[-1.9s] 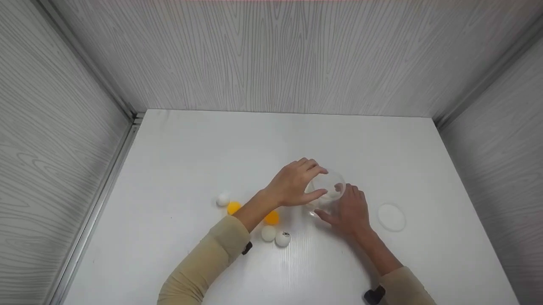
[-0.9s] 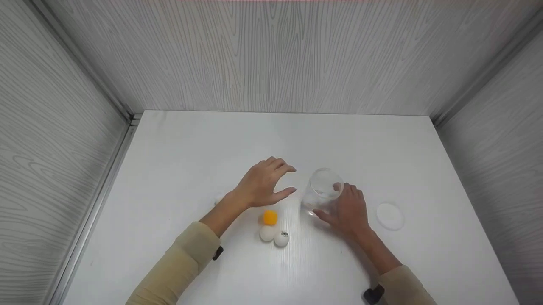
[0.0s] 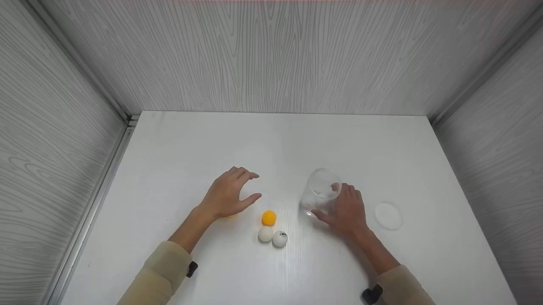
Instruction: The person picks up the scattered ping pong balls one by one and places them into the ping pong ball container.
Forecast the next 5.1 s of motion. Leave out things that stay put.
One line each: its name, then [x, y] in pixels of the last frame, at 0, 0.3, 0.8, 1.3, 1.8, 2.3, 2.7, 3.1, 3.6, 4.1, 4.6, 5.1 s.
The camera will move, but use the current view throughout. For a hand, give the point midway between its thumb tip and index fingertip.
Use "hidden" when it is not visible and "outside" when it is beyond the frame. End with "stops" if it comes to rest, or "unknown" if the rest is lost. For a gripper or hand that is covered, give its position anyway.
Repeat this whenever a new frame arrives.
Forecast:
left hand: [255, 183] [245, 184] [231, 189] [220, 192] [216, 195] [215, 196] [217, 196] [218, 197] [217, 196] [216, 194] [217, 190] [223, 189]

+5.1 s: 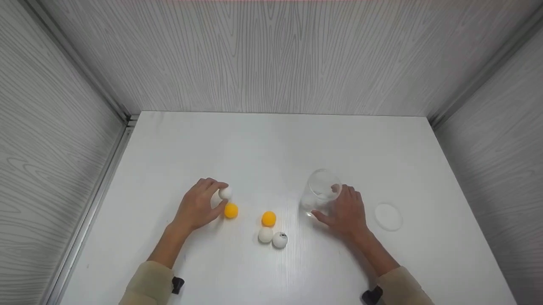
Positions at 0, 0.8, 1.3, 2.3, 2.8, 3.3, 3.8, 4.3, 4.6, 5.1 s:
white ping pong ball: [225, 192] [248, 183] [261, 182] [283, 180] [296, 178] [307, 177] [313, 177] [320, 178] stops
left hand: [223, 190] [245, 180] [259, 179] [280, 178] [293, 176] [303, 174] [310, 174] [317, 175] stops

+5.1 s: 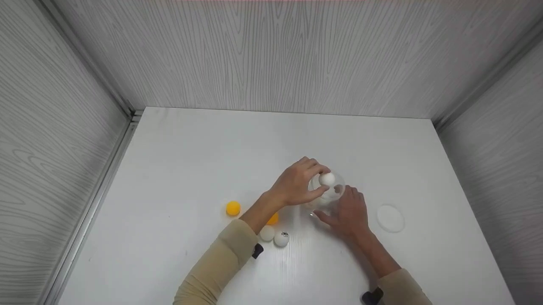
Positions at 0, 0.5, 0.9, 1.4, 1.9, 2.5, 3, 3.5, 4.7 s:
left hand: [324, 176] [325, 176] [324, 177] [321, 177] [313, 179] [303, 180] [292, 182] [277, 185] [246, 192]

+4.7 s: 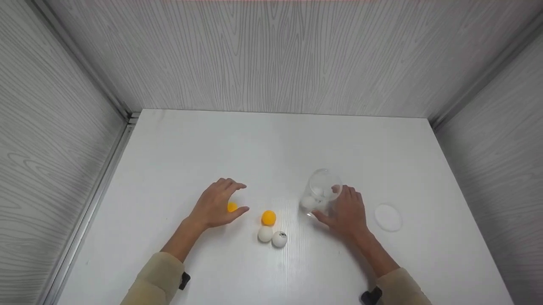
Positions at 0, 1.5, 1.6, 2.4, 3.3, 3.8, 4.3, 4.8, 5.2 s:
orange ping pong ball: [232, 208] [232, 208] [232, 208] [230, 211] [232, 209] [233, 208] [236, 207] [241, 206] [248, 204]
left hand: [244, 193] [232, 205] [231, 205] [230, 206] [232, 204] [233, 203] [235, 201] [242, 201] [248, 199]

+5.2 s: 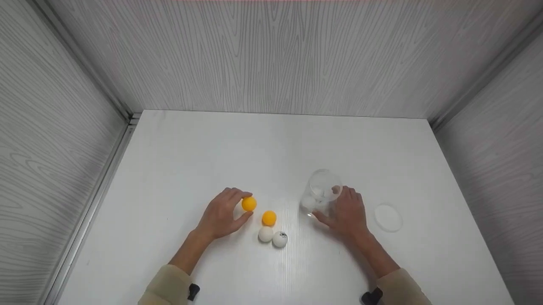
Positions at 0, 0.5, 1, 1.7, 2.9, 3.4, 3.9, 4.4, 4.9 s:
orange ping pong ball: [249, 203] [260, 202] [269, 201] [285, 196] [316, 182] [321, 181] [325, 181] [327, 179] [318, 205]
left hand: [249, 200] [259, 199] [269, 198] [284, 192] [315, 178] [320, 178] [324, 177] stops

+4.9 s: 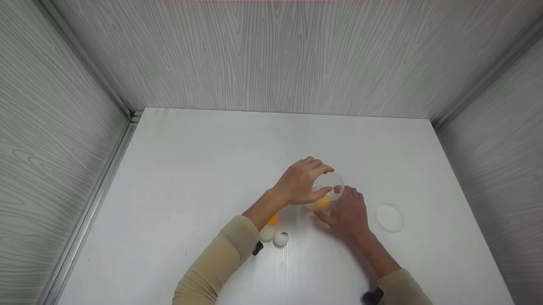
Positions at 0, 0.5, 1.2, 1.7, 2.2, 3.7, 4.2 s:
left hand: [328, 176] [328, 176] [321, 177] [313, 180] [301, 185] [275, 199] [273, 203]

